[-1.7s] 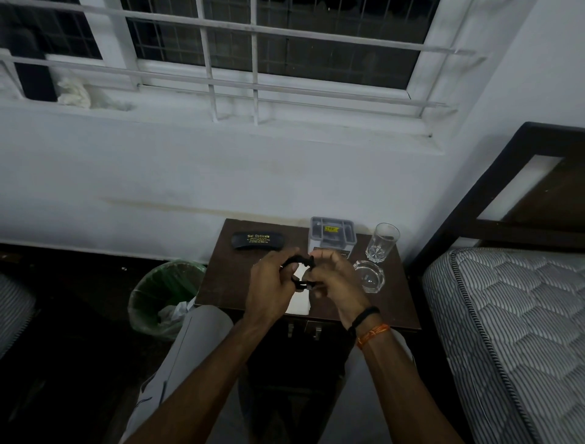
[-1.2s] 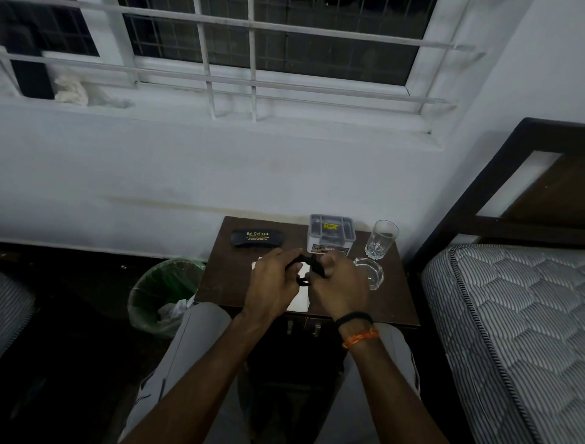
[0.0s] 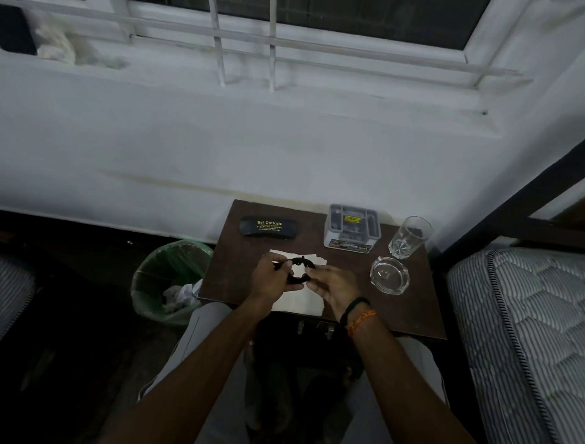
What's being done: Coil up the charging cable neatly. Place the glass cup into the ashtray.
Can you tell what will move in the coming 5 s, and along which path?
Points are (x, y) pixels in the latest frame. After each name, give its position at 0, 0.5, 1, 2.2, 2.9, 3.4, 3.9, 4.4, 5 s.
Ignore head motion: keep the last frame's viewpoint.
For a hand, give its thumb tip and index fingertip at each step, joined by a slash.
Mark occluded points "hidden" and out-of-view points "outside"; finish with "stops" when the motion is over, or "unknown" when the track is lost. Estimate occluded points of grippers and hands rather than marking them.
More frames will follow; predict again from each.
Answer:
black coiled charging cable: (299, 270) (307, 242) stops
clear drinking glass: (409, 237) (409, 237) (409, 237) (411, 235) (419, 242) (408, 258) (402, 262) (398, 263) (411, 246)
round glass ashtray: (389, 276) (389, 276) (389, 276) (389, 276) (389, 276) (389, 276) (389, 276) (387, 273) (400, 255)
left hand: (288, 265)/(287, 265) (281, 263)/(276, 261) (274, 277)/(268, 269) (349, 318)/(352, 283) (350, 317)/(351, 283) (351, 318)/(351, 281) (350, 318)/(351, 282) (360, 304)/(359, 275) (362, 295)/(360, 273)
right hand: (307, 271)/(307, 270) (310, 236)/(320, 245) (326, 250)/(322, 249) (389, 233)/(428, 230) (402, 240)/(430, 237) (390, 258)/(417, 250) (378, 268)/(417, 255) (368, 280)/(403, 269) (383, 261)/(413, 252)

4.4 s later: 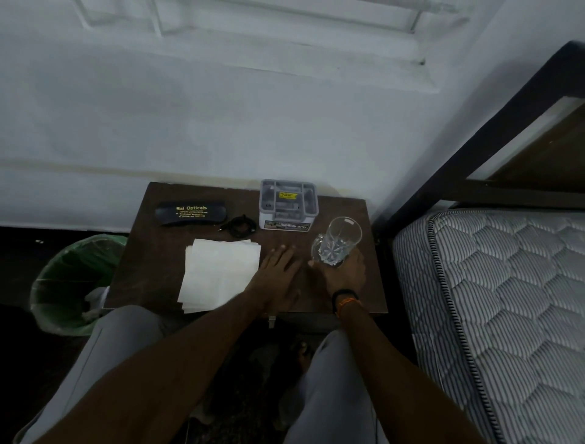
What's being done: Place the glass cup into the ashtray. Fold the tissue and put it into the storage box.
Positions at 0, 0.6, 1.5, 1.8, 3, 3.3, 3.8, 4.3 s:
clear drinking glass: (339, 241) (353, 219) (356, 202) stops
round glass ashtray: (329, 252) (343, 229) (346, 217) stops
white tissue stack: (218, 274) (218, 274) (218, 274) (218, 274) (230, 265) (235, 259) (252, 233) (262, 229)
left hand: (300, 289)/(300, 257) (303, 279)/(301, 254) (303, 278)/(300, 255) (291, 264)/(297, 254) (192, 248)/(192, 241) (198, 245)/(200, 235) (240, 224)/(237, 217) (256, 235)/(260, 217)
right hand: (308, 262)/(346, 245) (324, 239)/(356, 225) (315, 240)/(318, 235) (314, 235)/(312, 236) (254, 251)/(260, 245) (260, 245)/(263, 239) (277, 226)/(276, 215) (272, 233)/(275, 213)

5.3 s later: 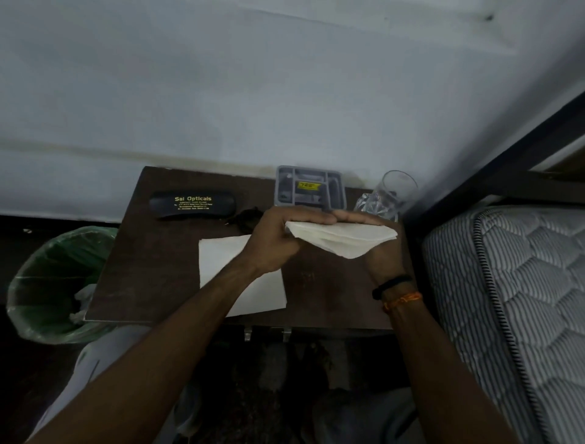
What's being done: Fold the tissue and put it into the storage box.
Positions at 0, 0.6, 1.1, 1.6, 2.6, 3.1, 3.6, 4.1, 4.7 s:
white tissue stack: (341, 237) (346, 227) (346, 235) (329, 234) (320, 226) (318, 227) (329, 210) (323, 207) (313, 235)
left hand: (318, 236)/(325, 216) (330, 225)/(321, 207) (328, 230)/(329, 224) (316, 221)/(314, 206) (307, 232)/(313, 210) (304, 226)/(307, 209) (297, 196)/(303, 199) (312, 210)/(311, 197) (297, 241)/(303, 213)
right hand: (340, 220)/(339, 217) (347, 237)/(355, 219) (345, 245)/(350, 230) (338, 241)/(341, 219) (322, 235)/(323, 210) (324, 234)/(324, 207) (331, 221)/(336, 199) (324, 218)/(327, 202) (329, 228)/(323, 215)

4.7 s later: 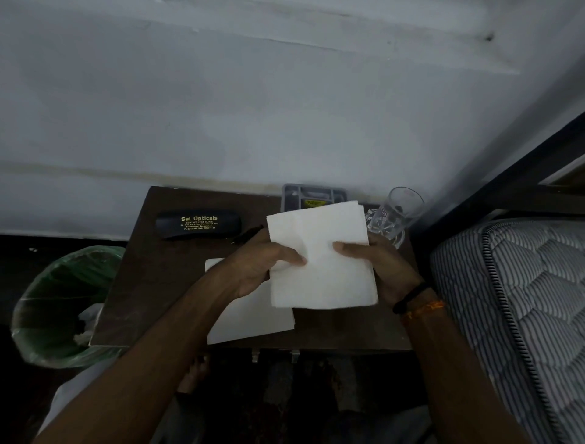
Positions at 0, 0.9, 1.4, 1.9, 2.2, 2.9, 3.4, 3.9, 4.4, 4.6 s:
white tissue stack: (322, 256) (322, 254) (323, 250) (325, 248) (324, 251) (309, 241) (332, 201) (346, 172) (336, 159) (330, 165)
left hand: (304, 262)/(310, 234) (293, 241)/(301, 239) (286, 243)/(298, 245) (275, 246)/(302, 247) (282, 251)/(284, 245) (315, 266)/(315, 241) (307, 215)/(301, 214) (320, 186)/(316, 185) (316, 178)/(310, 179) (313, 185)/(307, 184)
right hand: (337, 248)/(330, 234) (344, 247)/(342, 249) (367, 241)/(358, 244) (345, 250)/(341, 230) (342, 245)/(339, 226) (317, 245)/(314, 246) (334, 209)/(337, 203) (342, 189)/(348, 181) (334, 185)/(337, 177) (333, 187)/(335, 181)

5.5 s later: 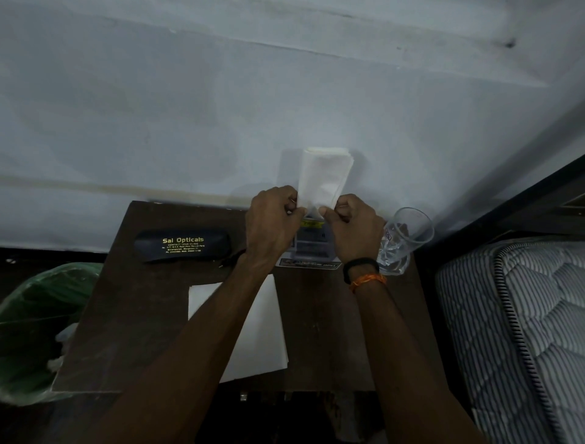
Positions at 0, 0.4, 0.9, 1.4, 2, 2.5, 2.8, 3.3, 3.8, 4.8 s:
white tissue stack: (324, 179) (325, 179) (328, 184) (324, 186) (322, 192) (323, 194) (323, 194) (322, 193) (320, 198) (320, 198)
white tissue stack: (254, 330) (254, 330) (254, 330) (254, 330) (254, 330) (254, 330) (254, 330) (254, 330) (254, 330) (241, 327)
left hand: (307, 208)/(296, 212) (306, 209)/(294, 214) (309, 194)/(304, 188) (310, 202)/(302, 188) (305, 205)/(301, 199) (306, 206)/(303, 197) (306, 206)/(303, 198) (306, 206)/(300, 199) (282, 202)/(273, 198) (231, 336)/(240, 305)
right hand: (322, 206)/(334, 214) (324, 211)/(335, 220) (333, 193)/(339, 192) (327, 202)/(335, 189) (324, 207)/(330, 194) (324, 213)/(330, 207) (324, 212)/(333, 198) (328, 207)/(334, 209) (351, 214)/(353, 199) (246, 315)/(260, 307)

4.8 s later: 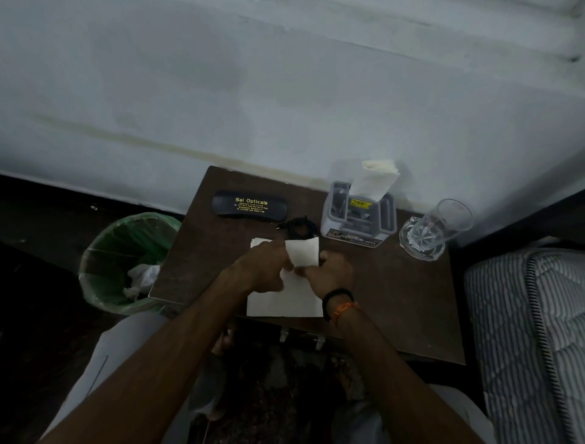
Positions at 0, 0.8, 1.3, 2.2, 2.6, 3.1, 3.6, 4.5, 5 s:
white tissue stack: (287, 282) (314, 255) (339, 245) (344, 237) (353, 240) (358, 248) (373, 255) (343, 259) (341, 300)
left hand: (284, 282)/(292, 260) (307, 217)/(287, 204) (331, 228)/(332, 218) (336, 238)/(335, 216) (346, 238)/(338, 212) (351, 242)/(343, 222) (358, 255)/(360, 231) (330, 250)/(336, 233) (337, 280)/(349, 262)
right hand: (296, 269)/(307, 266) (337, 260)/(334, 247) (350, 248)/(344, 234) (352, 248)/(354, 226) (355, 244)/(367, 218) (355, 254)/(366, 234) (361, 259)/(372, 244) (358, 255)/(359, 236) (352, 278)/(346, 268)

